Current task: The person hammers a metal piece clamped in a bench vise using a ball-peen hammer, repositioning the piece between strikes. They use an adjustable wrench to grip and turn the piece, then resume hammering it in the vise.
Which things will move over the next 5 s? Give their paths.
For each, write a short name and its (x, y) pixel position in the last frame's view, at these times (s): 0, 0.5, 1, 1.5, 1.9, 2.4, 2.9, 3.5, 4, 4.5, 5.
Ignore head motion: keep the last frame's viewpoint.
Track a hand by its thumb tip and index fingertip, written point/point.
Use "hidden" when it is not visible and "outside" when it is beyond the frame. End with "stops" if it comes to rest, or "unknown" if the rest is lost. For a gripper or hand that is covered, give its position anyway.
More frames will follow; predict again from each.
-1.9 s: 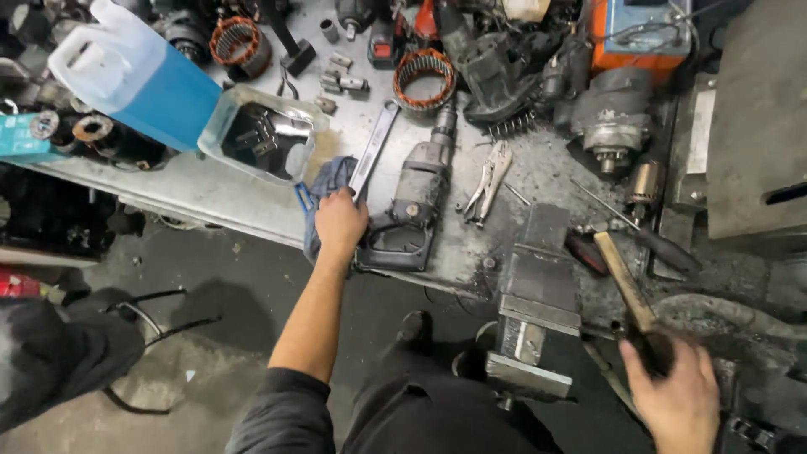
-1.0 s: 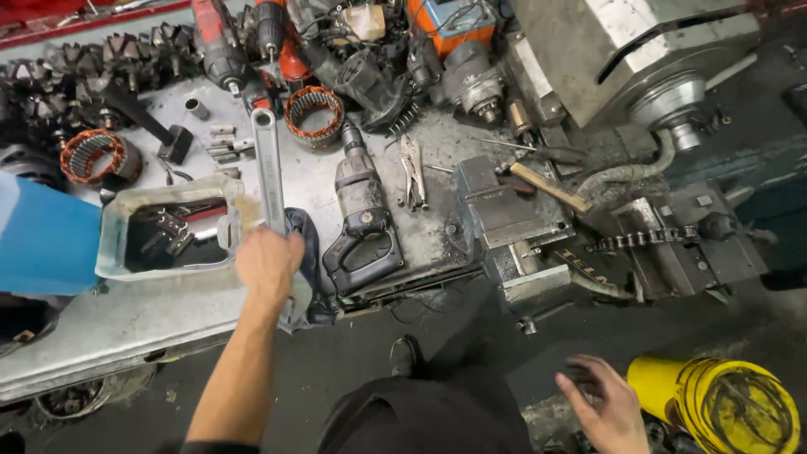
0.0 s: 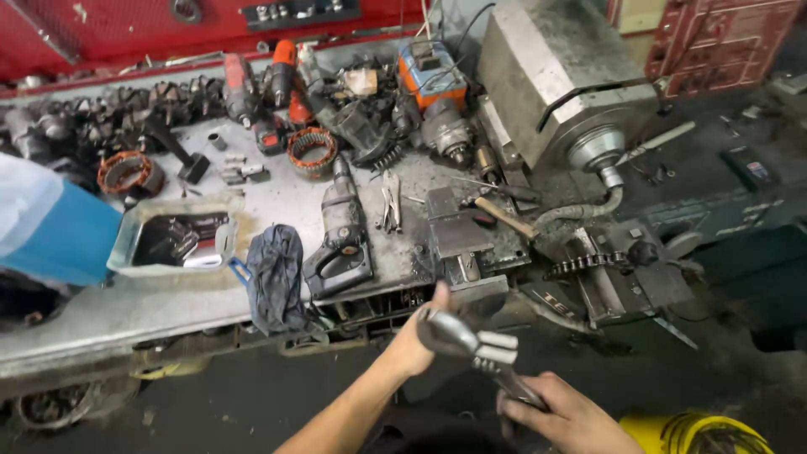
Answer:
large silver adjustable wrench: (502, 373) (526, 372) (495, 378) (483, 388) (493, 385) (497, 382) (496, 378) (499, 386) (502, 386) (501, 380) (496, 371)
left hand: (438, 286)/(480, 325) (502, 331)/(510, 327) (478, 303)/(489, 301) (481, 305)/(494, 312) (490, 301)/(503, 308) (493, 295)/(519, 290) (488, 310)/(511, 289) (500, 318)/(511, 295) (503, 321)/(515, 294) (501, 314)/(519, 293) (490, 299)/(504, 282)
right hand: (509, 408)/(506, 397) (517, 390)/(532, 357) (498, 370)/(505, 362) (490, 377)/(488, 374) (496, 361)/(496, 376) (498, 353)/(497, 376) (495, 346)/(494, 379) (499, 349)/(502, 389) (503, 348)/(504, 388) (506, 346)/(496, 353) (498, 338)/(489, 348)

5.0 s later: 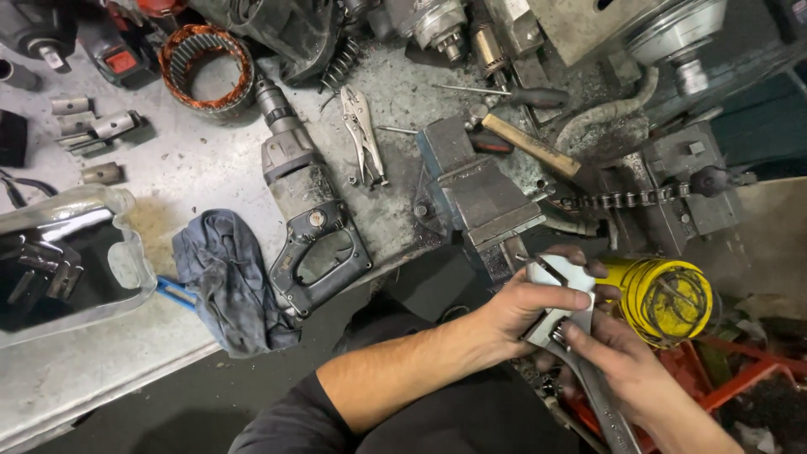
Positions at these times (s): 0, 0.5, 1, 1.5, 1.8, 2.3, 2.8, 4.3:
large silver adjustable wrench: (591, 383) (590, 384) (598, 388) (598, 393) (595, 396) (591, 403) (572, 372) (474, 428)
left hand: (578, 299)/(583, 261) (576, 304)/(584, 266) (576, 309)/(587, 265) (578, 308)/(587, 267) (569, 299)/(586, 263) (531, 335)/(577, 307) (626, 453)/(628, 452) outside
right hand: (573, 325)/(551, 326) (566, 335)/(553, 345) (578, 327)/(546, 326) (568, 332)/(555, 344) (573, 327)/(551, 326) (567, 338)/(549, 334) (566, 324)/(545, 315) (520, 347)/(494, 352)

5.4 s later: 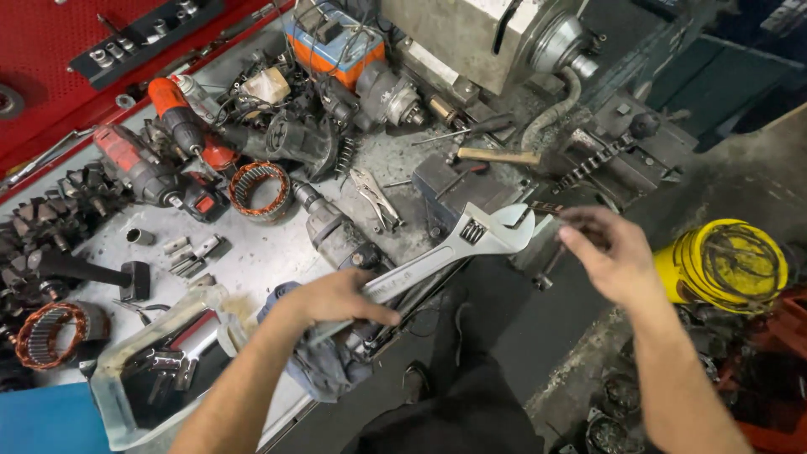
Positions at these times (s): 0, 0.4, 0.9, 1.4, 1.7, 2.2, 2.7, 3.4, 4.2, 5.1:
large silver adjustable wrench: (414, 271) (427, 216) (459, 146) (537, 114) (577, 117) (635, 145) (731, 242) (761, 326) (739, 289) (422, 303)
left hand: (394, 320)/(388, 298) (372, 239)/(381, 223) (410, 120)/(426, 108) (529, 66)/(533, 68) (582, 67)/(602, 51) (524, 245)/(517, 224) (527, 244)/(525, 230) (513, 238)/(522, 215) (532, 225)/(531, 206) (476, 318)/(462, 317)
right hand: (562, 233)/(559, 222) (500, 208)/(494, 192) (524, 204)/(507, 197) (553, 147)/(510, 163) (555, 154)/(540, 170) (596, 171)/(583, 185) (737, 249)/(717, 241) (734, 323)/(713, 333) (704, 309)/(693, 317) (545, 289)/(543, 274)

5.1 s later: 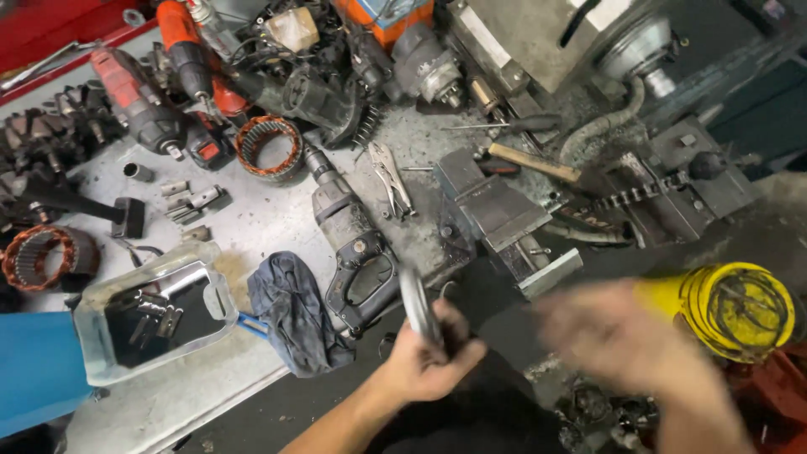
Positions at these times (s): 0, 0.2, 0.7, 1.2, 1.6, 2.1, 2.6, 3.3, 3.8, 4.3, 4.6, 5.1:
large silver adjustable wrench: (422, 315) (430, 357) (302, 359) (275, 248) (289, 255) (288, 266) stops
wooden-handled ball-peen hammer: (528, 160) (536, 168) (540, 163) (642, 305) (658, 309) (656, 305) (634, 312) (749, 309) (705, 298) (759, 283) (599, 305) (720, 279)
left hand: (477, 344)/(462, 338) (424, 375)/(420, 348) (328, 350)/(325, 351) (298, 236)/(266, 244) (301, 255)/(272, 245) (553, 284)/(548, 246) (554, 269)/(558, 253) (534, 292)/(524, 250) (419, 377)/(423, 369) (410, 374)/(412, 366) (413, 377)/(416, 369) (504, 310)/(495, 284)
right hand: (556, 329)/(556, 308) (577, 208)/(582, 176) (551, 193)/(574, 192) (639, 359)/(624, 357) (639, 354)/(615, 349) (643, 361)/(634, 351) (631, 359)/(649, 371) (697, 374)/(703, 380) (668, 370)/(684, 373) (682, 358)/(686, 360) (586, 359)/(613, 375) (672, 360)/(682, 361)

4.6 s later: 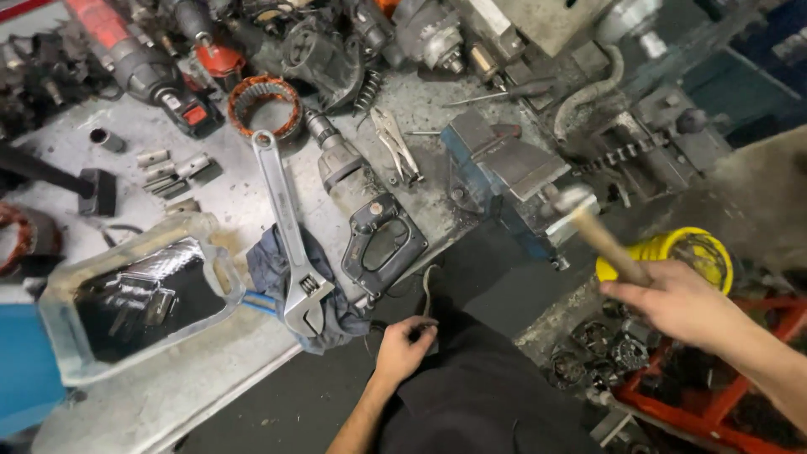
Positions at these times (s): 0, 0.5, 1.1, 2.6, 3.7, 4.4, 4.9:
wooden-handled ball-peen hammer: (603, 241) (710, 201) (685, 245) (709, 209) (709, 272) (664, 257) (660, 264)
left hand: (430, 333)/(430, 326) (534, 243)/(523, 220) (568, 210)/(567, 178) (453, 311)/(451, 301) (518, 227)/(545, 206) (574, 218)/(554, 194) (565, 215)/(570, 200)
right hand: (611, 281)/(631, 295) (687, 269)/(689, 273) (670, 293)/(687, 314) (679, 269)/(675, 281) (663, 308)/(667, 320) (646, 298)/(655, 318) (632, 295)/(657, 323)

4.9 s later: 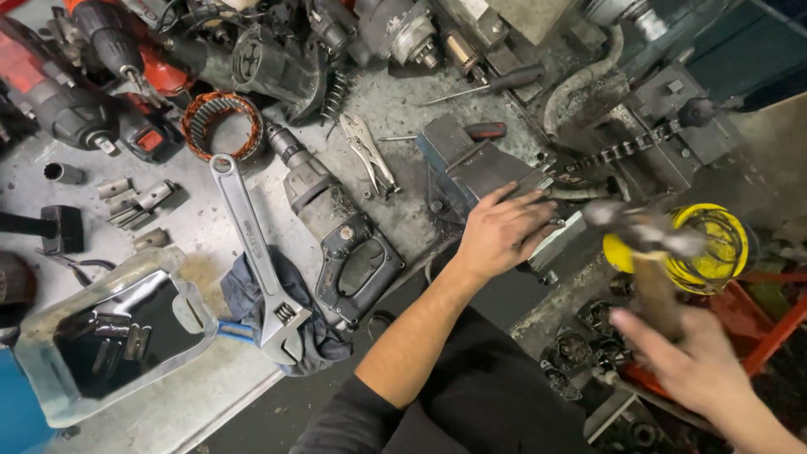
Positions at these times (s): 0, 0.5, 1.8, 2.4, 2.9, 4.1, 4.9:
wooden-handled ball-peen hammer: (653, 280) (694, 269) (652, 262) (709, 264) (700, 217) (650, 273) (704, 274)
small metal piece: hidden hidden (555, 214) (568, 202) (568, 201) (546, 229) hidden
left hand: (548, 229)/(553, 213) (547, 224)/(547, 212) (555, 224)/(558, 207) (564, 238)/(566, 174) (568, 227)/(543, 178) (538, 253)/(509, 180) (544, 255)/(556, 235)
right hand: (620, 314)/(647, 345) (636, 320)/(654, 335) (657, 303)/(663, 285) (701, 301)/(701, 291) (676, 248)/(670, 254) (660, 315)/(663, 298) (691, 333)/(701, 345)

